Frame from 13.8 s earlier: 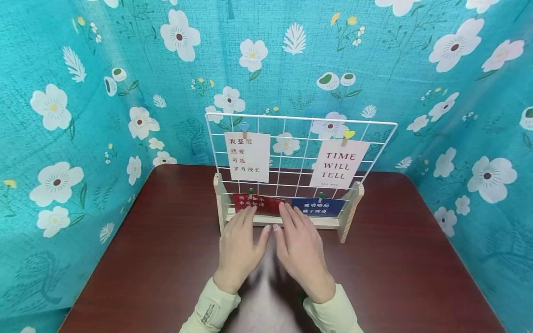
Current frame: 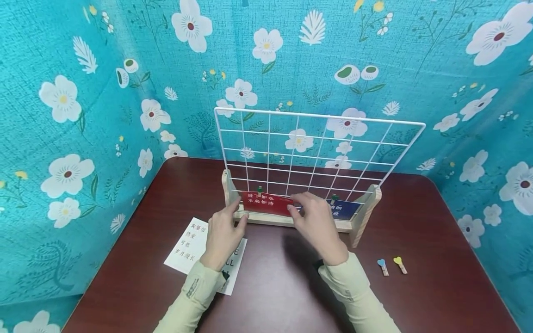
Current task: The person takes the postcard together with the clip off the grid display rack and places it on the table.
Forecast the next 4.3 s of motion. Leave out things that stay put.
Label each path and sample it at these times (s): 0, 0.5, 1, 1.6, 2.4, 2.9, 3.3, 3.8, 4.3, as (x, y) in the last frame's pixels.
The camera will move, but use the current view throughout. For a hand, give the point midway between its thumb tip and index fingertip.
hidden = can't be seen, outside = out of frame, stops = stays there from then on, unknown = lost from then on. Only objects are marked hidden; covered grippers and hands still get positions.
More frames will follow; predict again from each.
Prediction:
red postcard: (267, 204) (267, 204) (255, 200) (257, 203) (267, 213) (270, 226) (270, 241) (273, 257) (274, 264)
green heart clip: (260, 191) (260, 191) (261, 191) (260, 190) (270, 191) (303, 206) (335, 219) (398, 242) (401, 257)
left hand: (248, 205) (249, 198) (247, 197) (247, 198) (252, 206) (251, 219) (251, 230) (252, 243) (252, 251)
right hand: (294, 202) (266, 190) (264, 188) (265, 188) (274, 186) (310, 203) (343, 218) (405, 242) (407, 260)

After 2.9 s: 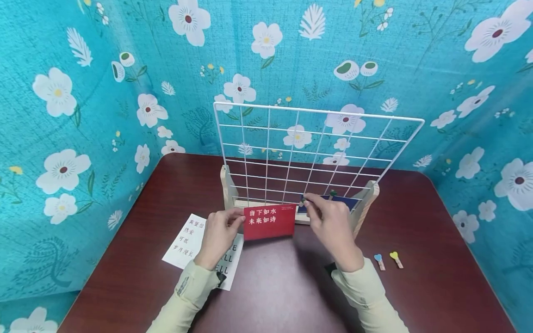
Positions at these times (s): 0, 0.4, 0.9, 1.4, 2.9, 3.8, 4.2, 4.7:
red postcard: (270, 222) (270, 237) (273, 253) (274, 259) (277, 257) (293, 252) stops
dark blue postcard: (341, 203) (341, 203) (341, 203) (341, 203) (341, 203) (341, 203) (341, 203) (329, 203)
green heart clip: (302, 203) (334, 215) (395, 238) (398, 252) (388, 256) hidden hidden hidden
left hand: (249, 216) (250, 227) (251, 240) (250, 247) (250, 242) (294, 209) (303, 205) (309, 202)
right hand: (309, 199) (342, 214) (403, 238) (404, 255) (396, 257) (352, 210) (341, 196) (337, 191)

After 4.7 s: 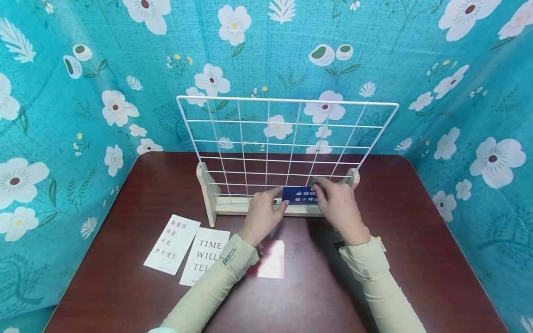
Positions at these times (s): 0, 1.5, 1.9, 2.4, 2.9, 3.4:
dark blue postcard: (306, 196) (296, 209) (281, 221) (261, 238) (252, 270) (251, 288)
green heart clip: (313, 184) (339, 190) (377, 206) (395, 229) (394, 239) (386, 239)
left hand: (291, 195) (275, 206) (259, 217) (238, 232) (228, 260) (227, 277)
right hand: (318, 182) (345, 190) (384, 204) (401, 229) (399, 242) (393, 241)

